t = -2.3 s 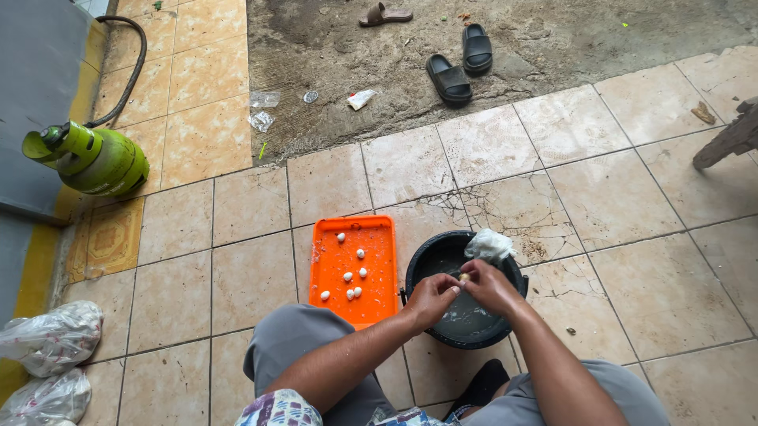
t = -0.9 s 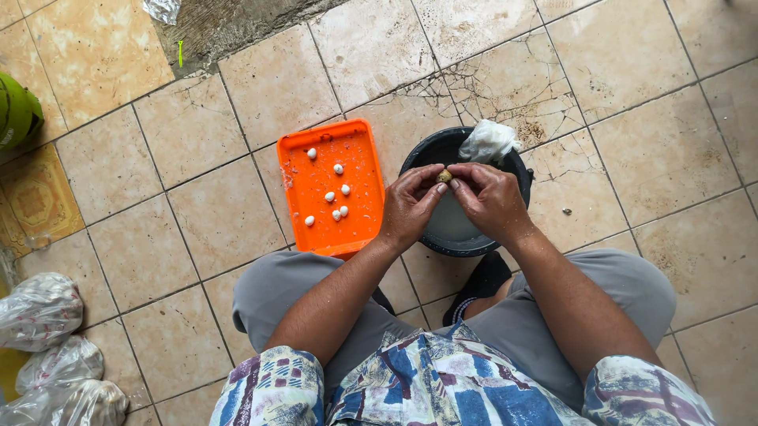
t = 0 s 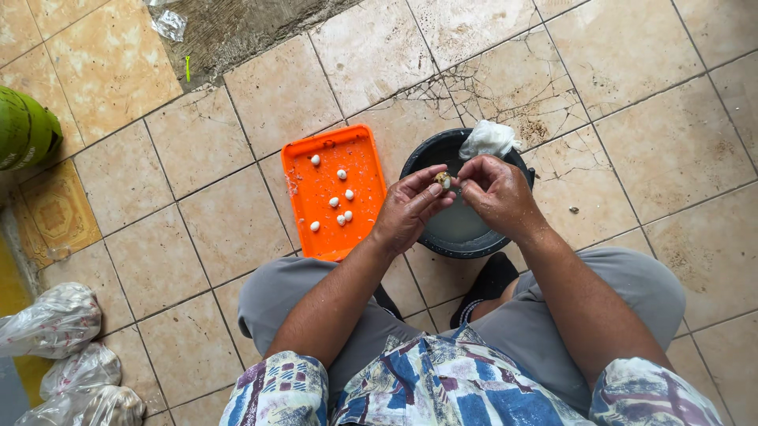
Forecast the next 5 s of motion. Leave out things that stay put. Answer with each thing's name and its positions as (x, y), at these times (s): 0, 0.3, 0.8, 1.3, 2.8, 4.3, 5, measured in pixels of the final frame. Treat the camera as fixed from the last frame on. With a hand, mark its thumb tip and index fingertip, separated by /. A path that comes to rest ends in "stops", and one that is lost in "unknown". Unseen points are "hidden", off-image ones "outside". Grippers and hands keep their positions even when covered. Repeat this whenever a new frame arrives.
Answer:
right hand: (466, 178)/(465, 175) (458, 182)/(459, 171) (456, 183)/(456, 173) (457, 191)/(453, 181) (461, 183)/(457, 180) (456, 192)/(452, 180) (457, 191)/(457, 187)

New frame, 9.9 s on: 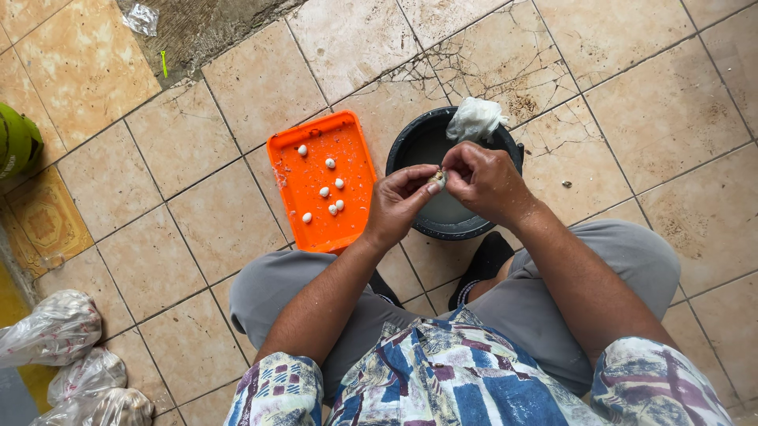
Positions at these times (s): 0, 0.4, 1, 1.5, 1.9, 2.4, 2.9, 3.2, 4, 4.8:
left hand: (434, 184)/(437, 170) (428, 178)/(436, 161) (438, 187)/(437, 172) (439, 189)/(437, 176) (421, 174)/(426, 161) (426, 179)/(424, 164) (435, 184)/(428, 170) (433, 182)/(431, 167) (432, 176)/(435, 158) (440, 189)/(438, 168)
right hand: (447, 173)/(448, 167) (452, 161)/(449, 157) (442, 173)/(439, 167) (440, 178)/(443, 170) (458, 152)/(453, 147) (438, 173)/(438, 165) (443, 174)/(441, 164) (447, 173)/(445, 166) (465, 161)/(460, 155) (444, 173)/(447, 165)

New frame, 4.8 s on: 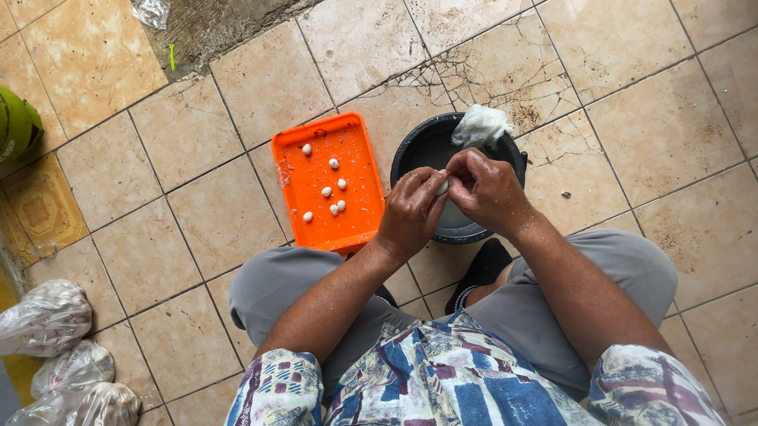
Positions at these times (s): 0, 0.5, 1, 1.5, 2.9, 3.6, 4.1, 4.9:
small quail egg: (442, 186) (431, 172) (412, 159) (418, 165) hidden hidden hidden (302, 197)
left hand: (443, 194)/(443, 172) (426, 174)/(439, 161) (399, 154)/(422, 159) (415, 156)/(435, 163) (466, 178)/(470, 172) (332, 161)/(333, 160) (324, 178)/(311, 185) (462, 179)/(465, 169)
right hand: (448, 178)/(451, 170) (455, 175)/(453, 170) (467, 165)/(460, 158) (441, 173)/(439, 162) (450, 166)/(449, 168) (445, 169)/(445, 169) (462, 193)/(463, 192) (442, 181)/(435, 167)

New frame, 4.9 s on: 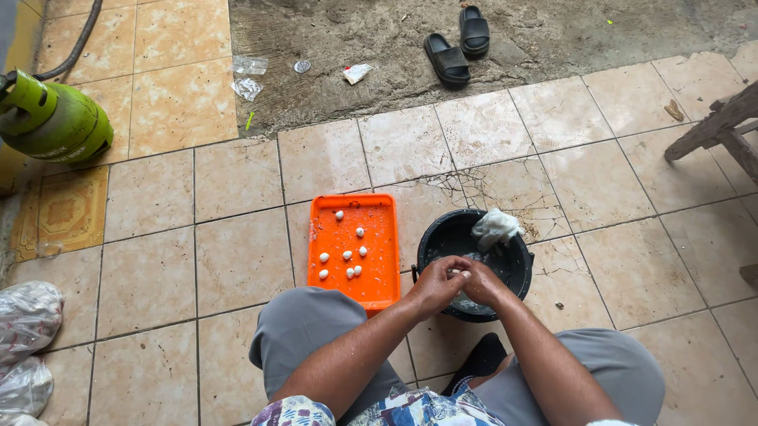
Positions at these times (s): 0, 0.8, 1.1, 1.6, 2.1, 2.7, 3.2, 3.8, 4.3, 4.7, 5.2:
small quail egg: hidden hidden hidden hidden hidden hidden (444, 284) (457, 249) stops
left hand: (469, 274)/(471, 267) (460, 273)/(462, 266) (453, 268)/(456, 262) (459, 271)/(462, 263) (460, 267)/(462, 259) (461, 264)/(464, 252) (440, 251)/(437, 232) (441, 249)/(441, 236) (453, 257)/(453, 243) (453, 261)/(453, 247) (446, 256)/(451, 245)
right hand: (448, 275)/(443, 261) (432, 299)/(426, 287) (421, 290)/(416, 283) (424, 291)/(420, 282) (429, 278)/(425, 272) (422, 287)/(417, 275) (440, 284)/(436, 276) (463, 251)/(459, 242) (464, 254)/(460, 248) stops

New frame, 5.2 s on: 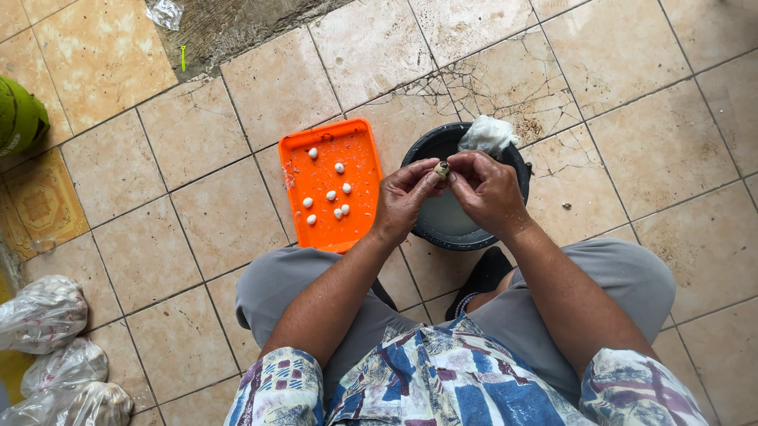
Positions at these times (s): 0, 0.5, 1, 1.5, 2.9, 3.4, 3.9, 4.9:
left hand: (434, 176)/(440, 162) (427, 177)/(440, 166) (430, 180)/(444, 171) (428, 176)/(442, 168) (436, 180)/(445, 166) (444, 192)/(438, 177) (433, 180)/(440, 163) (444, 176)/(453, 163)
right hand: (452, 176)/(450, 164) (452, 176)/(452, 159) (451, 177)/(454, 166) (466, 168)/(465, 161) (465, 167)/(462, 163) (452, 177)/(451, 171) (460, 168)/(455, 161) (466, 162)/(460, 159)

